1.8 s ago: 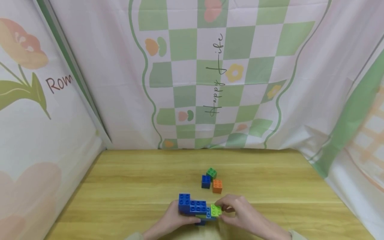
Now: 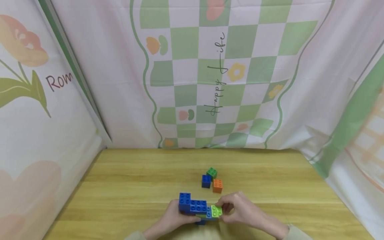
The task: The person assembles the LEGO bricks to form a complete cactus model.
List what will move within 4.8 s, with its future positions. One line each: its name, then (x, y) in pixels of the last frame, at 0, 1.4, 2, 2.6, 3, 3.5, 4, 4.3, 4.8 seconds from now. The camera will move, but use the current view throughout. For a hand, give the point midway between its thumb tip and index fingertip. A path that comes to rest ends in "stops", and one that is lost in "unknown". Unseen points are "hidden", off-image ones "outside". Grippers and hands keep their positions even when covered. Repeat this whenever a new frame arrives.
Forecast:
right hand: (226, 214) (227, 206) (231, 191) (229, 185) (229, 184) (228, 185) (228, 185) (228, 186) (230, 188)

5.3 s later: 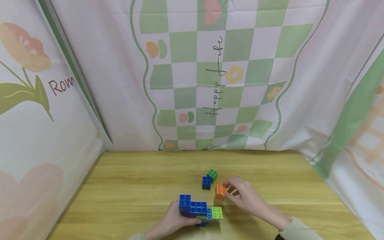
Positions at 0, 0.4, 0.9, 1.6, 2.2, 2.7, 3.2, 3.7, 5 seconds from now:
orange brick: (221, 193) (221, 194) (223, 198) (224, 205) (224, 207) stops
right hand: (230, 192) (231, 194) (233, 197) (234, 204) (233, 207) (231, 208) (228, 209) stops

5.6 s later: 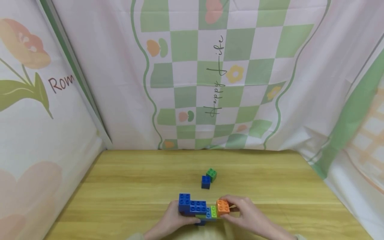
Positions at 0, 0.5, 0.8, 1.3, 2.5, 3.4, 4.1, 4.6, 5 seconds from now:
right hand: (226, 209) (226, 209) (226, 209) (226, 210) (225, 210) (226, 210) (228, 194) (228, 184) (228, 177)

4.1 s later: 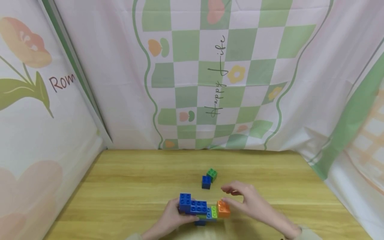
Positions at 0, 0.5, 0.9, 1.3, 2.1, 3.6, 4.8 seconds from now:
right hand: (229, 195) (229, 184) (229, 178) (228, 175) (223, 174) (226, 175) (225, 181)

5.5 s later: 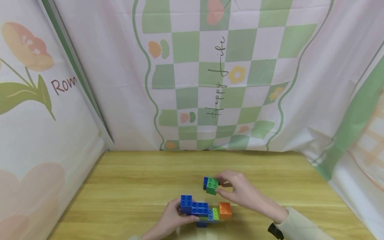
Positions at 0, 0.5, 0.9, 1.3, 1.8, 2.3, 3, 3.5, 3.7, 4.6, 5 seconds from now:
green brick: (212, 186) (209, 191) (207, 196) (205, 200) (204, 202) stops
right hand: (222, 185) (220, 191) (216, 196) (215, 199) (214, 201) (212, 201) (211, 202) (211, 202) (211, 203) stops

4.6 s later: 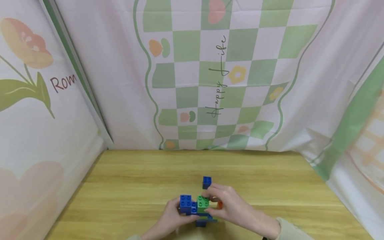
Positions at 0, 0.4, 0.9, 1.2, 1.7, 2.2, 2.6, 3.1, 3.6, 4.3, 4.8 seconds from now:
right hand: (212, 205) (211, 204) (212, 205) (211, 204) (215, 195) (223, 180) (222, 177) (221, 178) (219, 181) stops

